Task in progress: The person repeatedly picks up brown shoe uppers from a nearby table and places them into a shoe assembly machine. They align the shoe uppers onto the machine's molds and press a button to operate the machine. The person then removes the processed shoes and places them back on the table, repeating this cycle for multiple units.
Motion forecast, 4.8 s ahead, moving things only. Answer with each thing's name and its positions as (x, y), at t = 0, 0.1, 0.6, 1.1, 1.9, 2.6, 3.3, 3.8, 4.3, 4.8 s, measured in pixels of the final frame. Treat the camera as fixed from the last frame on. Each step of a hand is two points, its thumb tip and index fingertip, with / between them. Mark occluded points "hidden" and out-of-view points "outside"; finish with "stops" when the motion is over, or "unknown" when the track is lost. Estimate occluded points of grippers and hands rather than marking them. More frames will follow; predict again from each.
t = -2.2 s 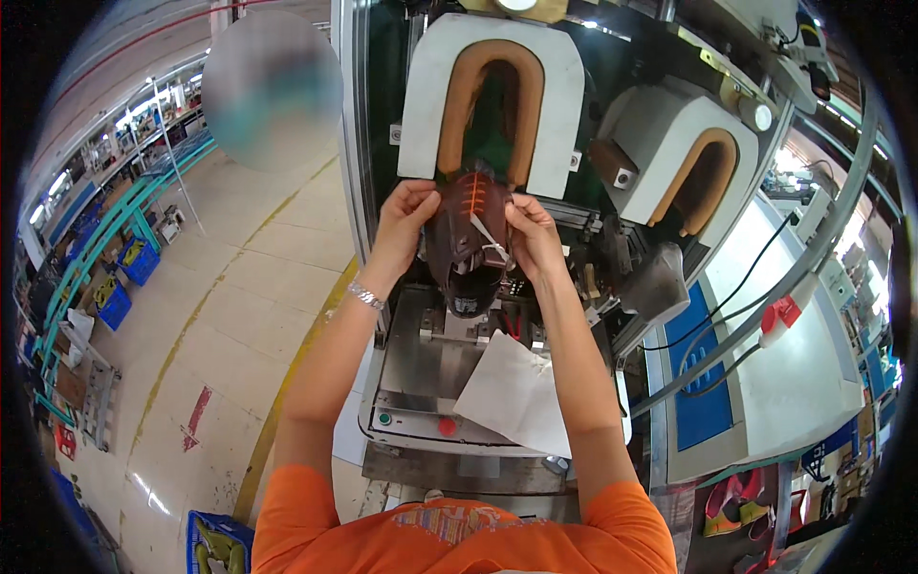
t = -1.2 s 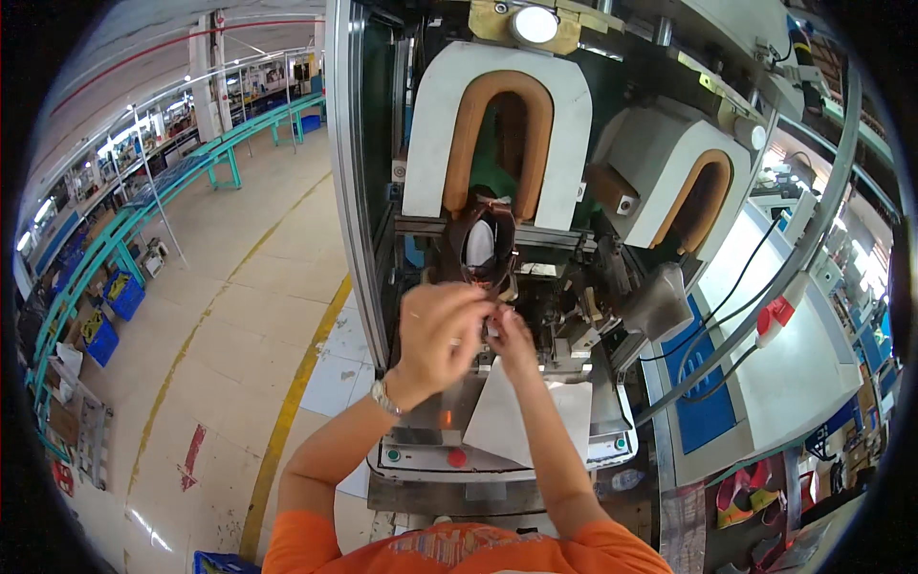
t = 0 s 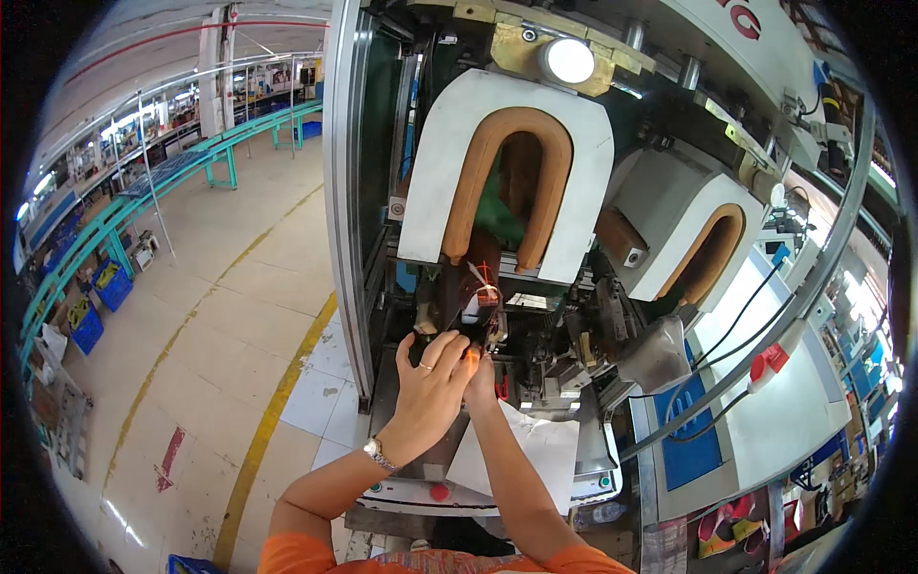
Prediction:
left hand: (459, 380)/(469, 359) (459, 383)/(469, 361) (487, 321)/(499, 344) (472, 299)/(484, 328) (469, 369)/(483, 375) (313, 376)/(340, 389) (348, 443)/(365, 455) (359, 471)/(370, 483) (354, 477)/(365, 489) (418, 513)/(423, 519)
right hand: (476, 341)/(464, 340) (473, 341)/(462, 338) (476, 340)/(461, 333) (477, 330)/(469, 329) (482, 382)/(471, 377) (395, 515)/(385, 492) (377, 502)/(372, 479) (494, 304)/(498, 292) (493, 310)/(493, 302) (528, 401)/(530, 387)

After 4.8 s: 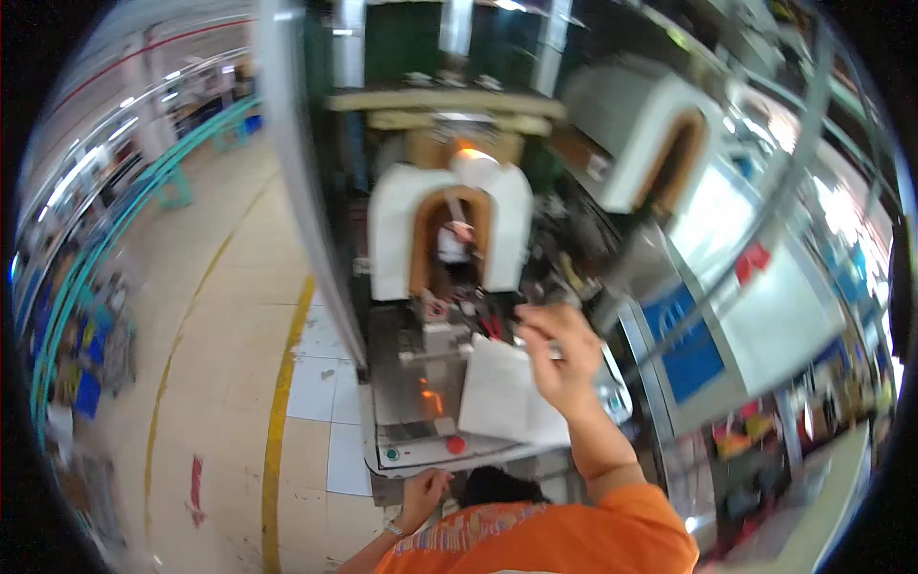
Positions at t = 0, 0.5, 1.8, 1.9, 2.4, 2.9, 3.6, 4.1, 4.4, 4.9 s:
brown leather shoe upper: hidden (767, 430) (767, 430) (767, 430) (780, 435) (755, 434) (676, 400) (672, 361) (629, 271) (652, 274)
left hand: (440, 473)/(446, 478) (519, 457)/(518, 468) (734, 395)/(746, 369) (733, 396)/(747, 369) (735, 400)/(749, 374) (709, 435)/(718, 454) (655, 369)/(654, 375) (625, 328)/(624, 322) (604, 229)/(594, 222) (662, 354)/(678, 315)
right hand: (525, 328)/(524, 312) (541, 468)/(540, 463) (750, 447)/(757, 447) (752, 443)/(760, 444) (784, 443)/(789, 439) (774, 440)/(774, 430) (703, 357)/(679, 340) (677, 318)/(674, 315) (648, 227)/(644, 228) (617, 321)/(598, 322)

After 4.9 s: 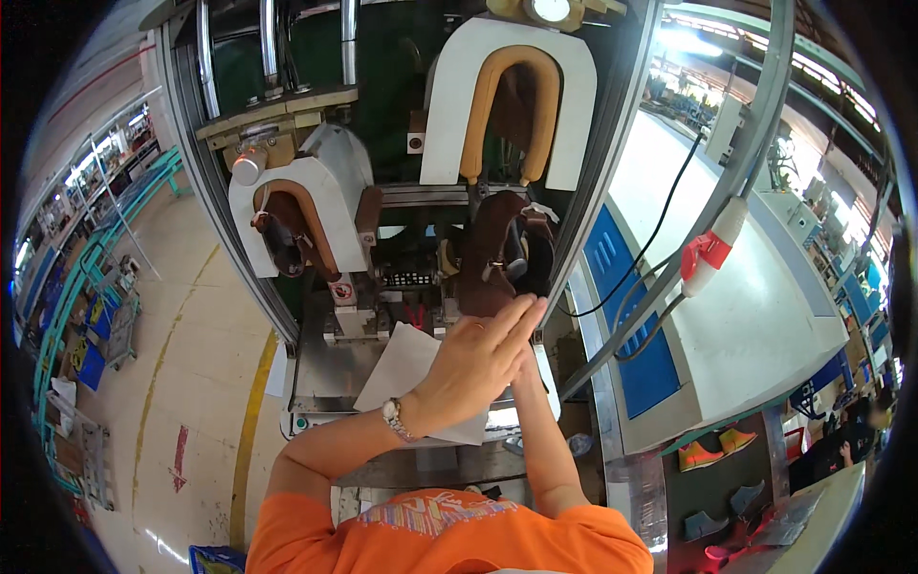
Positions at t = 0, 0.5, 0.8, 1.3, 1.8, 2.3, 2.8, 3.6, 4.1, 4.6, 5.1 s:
brown leather shoe upper: (288, 234) (288, 234) (288, 234) (288, 234) (288, 234) (288, 234) (288, 234) (281, 242) (506, 425) (639, 506) (703, 473)
brown leather shoe upper: (505, 255) (505, 250) (509, 252) (506, 251) (511, 252) (501, 227) stops
left hand: (524, 357)/(539, 308) (518, 374)/(525, 325) (524, 358)/(531, 315) (516, 361)/(526, 318) (519, 368)/(529, 322) (443, 453)/(457, 433) (399, 439)/(407, 425) (278, 387)/(272, 369) (488, 429)/(501, 416) (592, 502)/(596, 501) (480, 463)/(484, 467)
right hand: (517, 315)/(495, 314) (511, 311)/(495, 305) (507, 321)/(491, 312) (504, 313)/(491, 302) (508, 306)/(499, 296) (548, 409)/(570, 403) (559, 400)/(580, 393) (297, 198)/(281, 187) (567, 452)/(606, 408) (680, 519)/(681, 510) (640, 488)/(648, 480)

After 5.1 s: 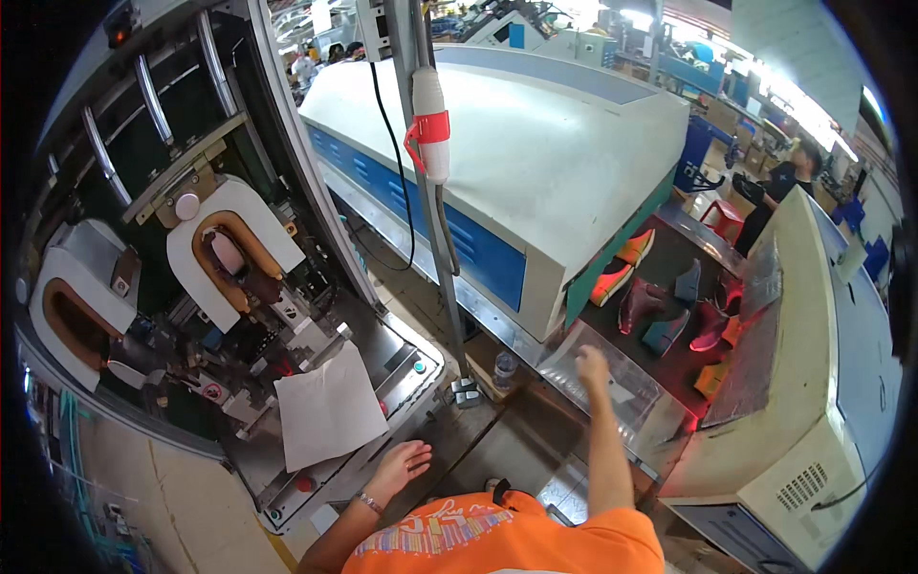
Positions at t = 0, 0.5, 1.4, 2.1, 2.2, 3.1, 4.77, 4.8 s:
white paper sheet: (328, 409) (328, 409) (343, 407) (329, 460) (297, 471) hidden outside (277, 567)
left hand: (412, 445)/(419, 445) (355, 454)/(370, 457) (374, 448)/(375, 442) (306, 448)/(279, 423) (262, 453)/(255, 444) (242, 554)/(228, 547) (240, 563)/(234, 557) (229, 554)/(230, 550)
right hand: (580, 359)/(582, 347) (429, 385)/(447, 364) (438, 399)/(438, 390) (371, 431)/(354, 423) (351, 422)/(327, 388) (418, 394)/(413, 385) (433, 350)/(441, 341) (439, 348)/(448, 338)

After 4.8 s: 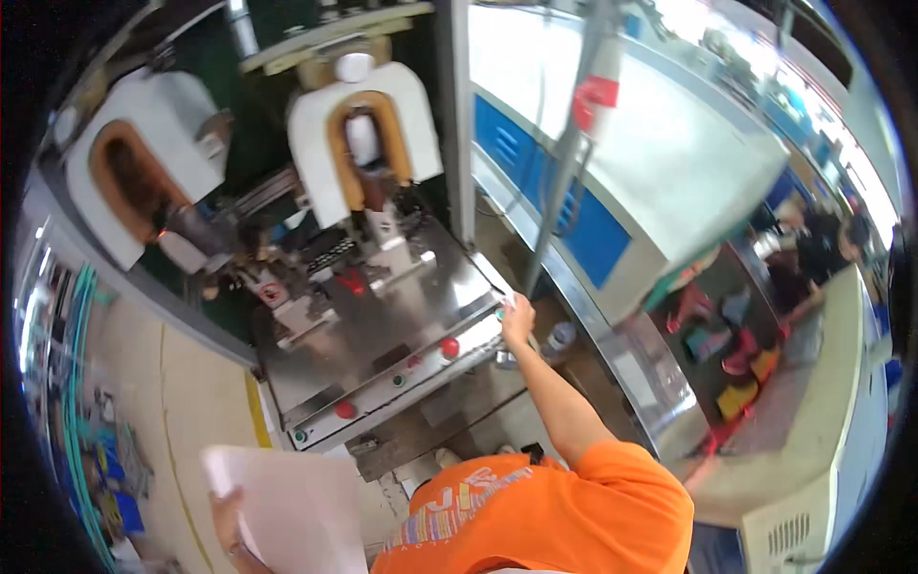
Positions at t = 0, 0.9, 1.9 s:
white paper sheet: (290, 509) (313, 528) (311, 517)
left hand: (237, 489)/(236, 485) (278, 491)/(267, 483) (281, 482)/(270, 471)
right hand: (504, 302)/(514, 294) (498, 300)/(506, 292) (525, 234)/(527, 217)

